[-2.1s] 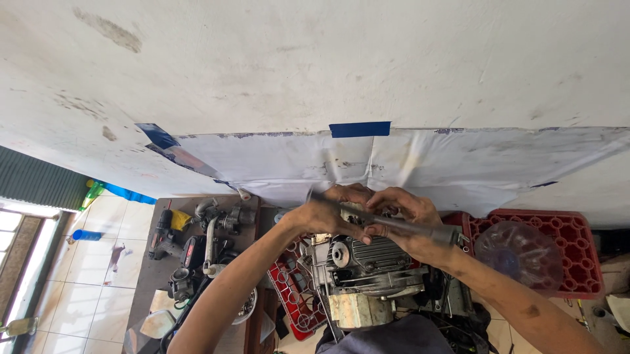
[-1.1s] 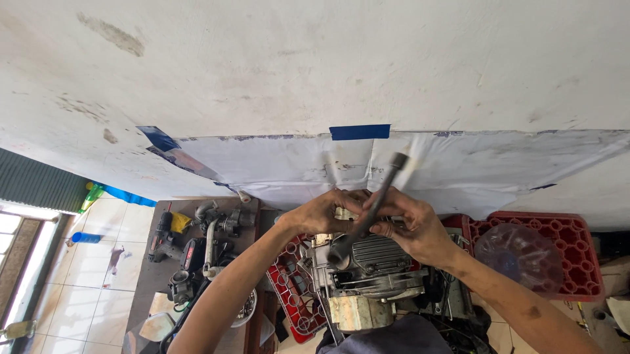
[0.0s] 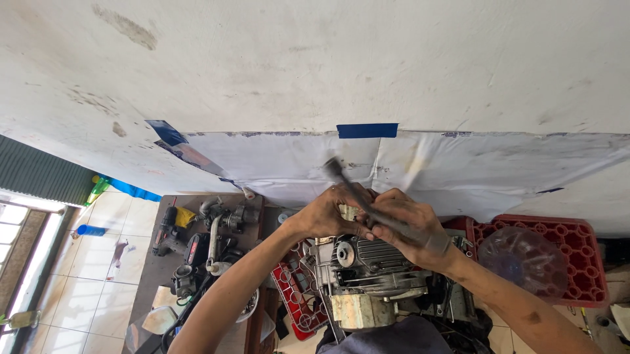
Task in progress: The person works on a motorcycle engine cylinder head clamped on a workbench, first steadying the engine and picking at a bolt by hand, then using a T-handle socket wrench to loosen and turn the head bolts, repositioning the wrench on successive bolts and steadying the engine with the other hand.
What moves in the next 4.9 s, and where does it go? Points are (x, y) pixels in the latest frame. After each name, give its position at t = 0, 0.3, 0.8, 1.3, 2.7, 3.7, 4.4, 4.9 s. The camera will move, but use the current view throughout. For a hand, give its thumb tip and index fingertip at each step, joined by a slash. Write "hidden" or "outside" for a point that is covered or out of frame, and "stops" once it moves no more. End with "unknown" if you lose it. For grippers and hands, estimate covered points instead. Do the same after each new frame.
dark metal three-way socket wrench: (374, 212) (367, 222) (368, 215) (379, 212) (384, 212) (364, 190) (381, 201) (413, 211)
left hand: (370, 241)/(369, 223) (373, 247)/(373, 219) (364, 241)/(369, 225) (366, 241)/(368, 227) (369, 244)/(372, 221) (345, 220)/(351, 205) (364, 229)/(366, 211) (372, 234)/(373, 225)
right hand: (371, 236)/(363, 216) (367, 239)/(362, 217) (373, 234)/(367, 213) (375, 228)/(377, 205) (378, 230)/(369, 215) (375, 240)/(370, 222) (377, 235)/(377, 213) (384, 233)/(379, 217)

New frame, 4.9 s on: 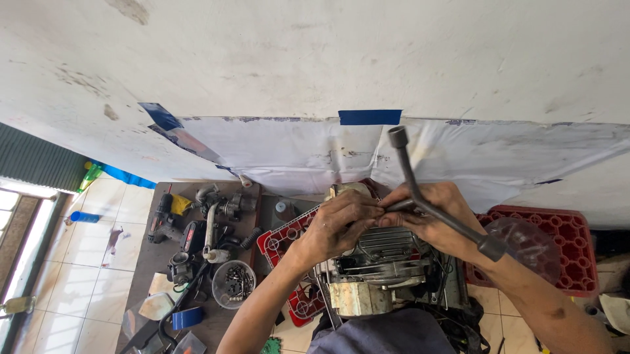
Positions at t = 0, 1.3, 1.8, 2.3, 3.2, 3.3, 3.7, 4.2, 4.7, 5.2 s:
dark metal three-way socket wrench: (417, 200) (321, 231) (258, 269) (320, 260) (429, 214) (432, 208) (434, 204) (433, 196) (427, 199) (436, 187)
left hand: (375, 223)/(377, 213) (240, 305)/(234, 295) (234, 289)/(230, 285) (263, 256)/(260, 250) (384, 217)/(399, 199) (384, 210)/(399, 195) (400, 214)/(415, 203) (389, 183)/(402, 166) (366, 190)/(375, 189) (390, 205)/(401, 193)
right hand: (387, 221)/(383, 205) (322, 252)/(321, 254) (260, 286)/(260, 283) (314, 277)/(312, 272) (418, 217)/(426, 207) (415, 215)/(427, 207) (413, 214)/(426, 208) (410, 209)/(424, 203) (410, 210)/(415, 200) (417, 207)/(426, 192)

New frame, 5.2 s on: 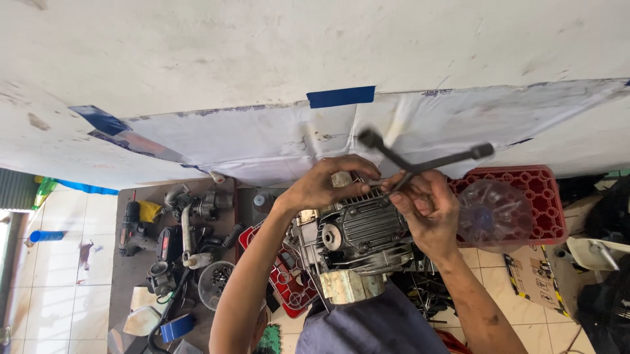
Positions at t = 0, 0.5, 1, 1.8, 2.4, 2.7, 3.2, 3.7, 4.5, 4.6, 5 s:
dark metal three-way socket wrench: (412, 170) (393, 187) (402, 196) (397, 192) (409, 181) (404, 179) (421, 179) (417, 178) (402, 179) (401, 181) (406, 177)
left hand: (367, 194)/(378, 180) (376, 209)/(387, 200) (387, 218)/(387, 197) (380, 202)/(380, 197) (384, 205)/(400, 199) (384, 202)/(383, 197) (393, 207)/(407, 188) (389, 206)/(399, 193) (386, 208)/(387, 198) (389, 210)/(392, 192) (380, 218)/(393, 194)
right hand: (396, 194)/(403, 177) (390, 200)/(390, 183) (383, 208)/(389, 187) (393, 206)/(401, 178) (402, 195)/(407, 174) (403, 196)/(408, 169) (404, 193)/(417, 159) (404, 195)/(406, 173) (398, 197)/(409, 176) (395, 198)/(405, 177) (400, 194)/(401, 172)

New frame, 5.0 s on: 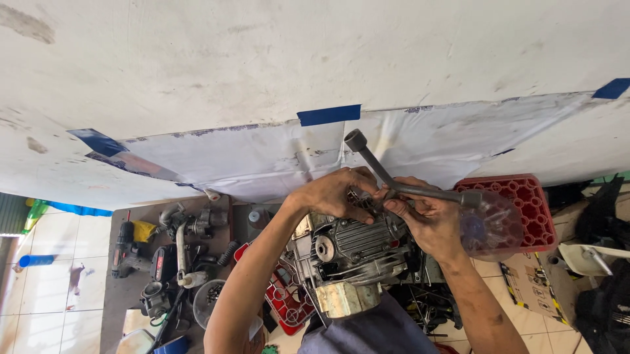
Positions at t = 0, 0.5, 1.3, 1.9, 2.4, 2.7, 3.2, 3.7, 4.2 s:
dark metal three-way socket wrench: (393, 187) (405, 190) (219, 285) (254, 276) (383, 249) (400, 247) (384, 251) stops
left hand: (370, 227)/(382, 204) (361, 216)/(368, 200) (219, 330)/(213, 320) (219, 289)/(216, 282) (334, 269)/(334, 256) (357, 272)/(355, 254) (347, 265)/(352, 250) (363, 270)/(367, 257) (365, 273)/(364, 248)
right hand: (388, 204)/(388, 182) (391, 204)/(395, 184) (212, 308)/(215, 291) (248, 296)/(245, 278) (362, 257)/(365, 240) (380, 254)/(386, 237) (369, 262)/(372, 245) (376, 256)/(365, 243) (369, 268)/(371, 245)

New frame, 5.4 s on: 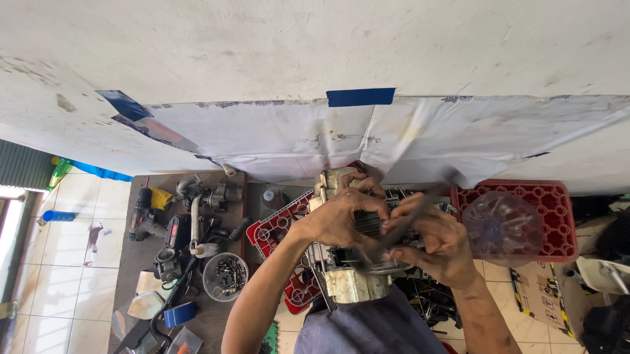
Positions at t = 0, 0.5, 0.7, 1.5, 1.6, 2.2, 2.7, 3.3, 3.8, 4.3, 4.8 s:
dark metal three-way socket wrench: (404, 226) (402, 227) (404, 232) (398, 236) (397, 232) (402, 219) (396, 239) (394, 220) (393, 227) (396, 224) (389, 236)
left hand: (381, 263)/(385, 233) (375, 255)/(384, 243) (376, 259)/(383, 240) (370, 254)/(372, 250) (370, 252)/(368, 244) (386, 260)/(379, 234) (365, 245)/(381, 236) (374, 254)/(380, 237) (374, 259)/(387, 234) (371, 250)/(389, 241) (373, 260)/(379, 242)
right hand: (392, 255)/(391, 233) (399, 236)/(400, 216) (391, 247)/(391, 226) (403, 240)/(410, 222) (413, 241)/(408, 220) (389, 242)/(400, 209) (396, 241)/(410, 226) (394, 242)/(399, 220) (386, 247)/(389, 222) (393, 235)/(383, 228) (386, 250)/(386, 226)

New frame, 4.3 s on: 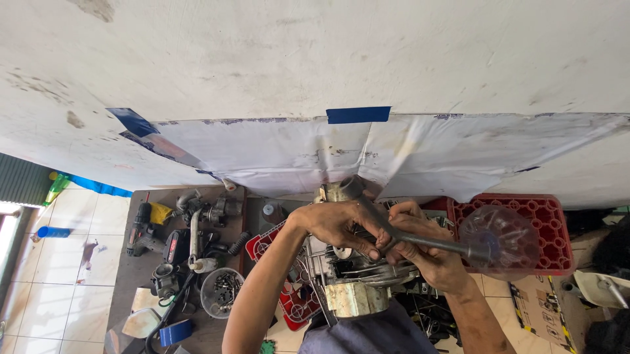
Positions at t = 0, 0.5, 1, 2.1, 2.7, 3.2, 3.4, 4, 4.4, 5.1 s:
dark metal three-way socket wrench: (395, 234) (389, 245) (395, 239) (396, 249) (390, 244) (397, 240) (394, 235) (389, 246) (392, 247) (391, 238)
left hand: (371, 260)/(388, 251) (374, 269)/(379, 252) (371, 262)/(384, 241) (374, 273)/(385, 251) (369, 263)/(381, 256) (377, 269)/(384, 246) (375, 262)/(388, 241) (371, 262)/(385, 253) (374, 265)/(385, 249) (368, 257)/(385, 247)
right hand: (393, 245)/(383, 238) (386, 259)/(385, 235) (391, 246)/(407, 221) (390, 262)/(395, 237) (394, 248)/(403, 233) (396, 247)/(408, 221) (400, 240)/(414, 226) (393, 254)/(391, 236) (390, 256)/(395, 230) (392, 244)/(390, 228)

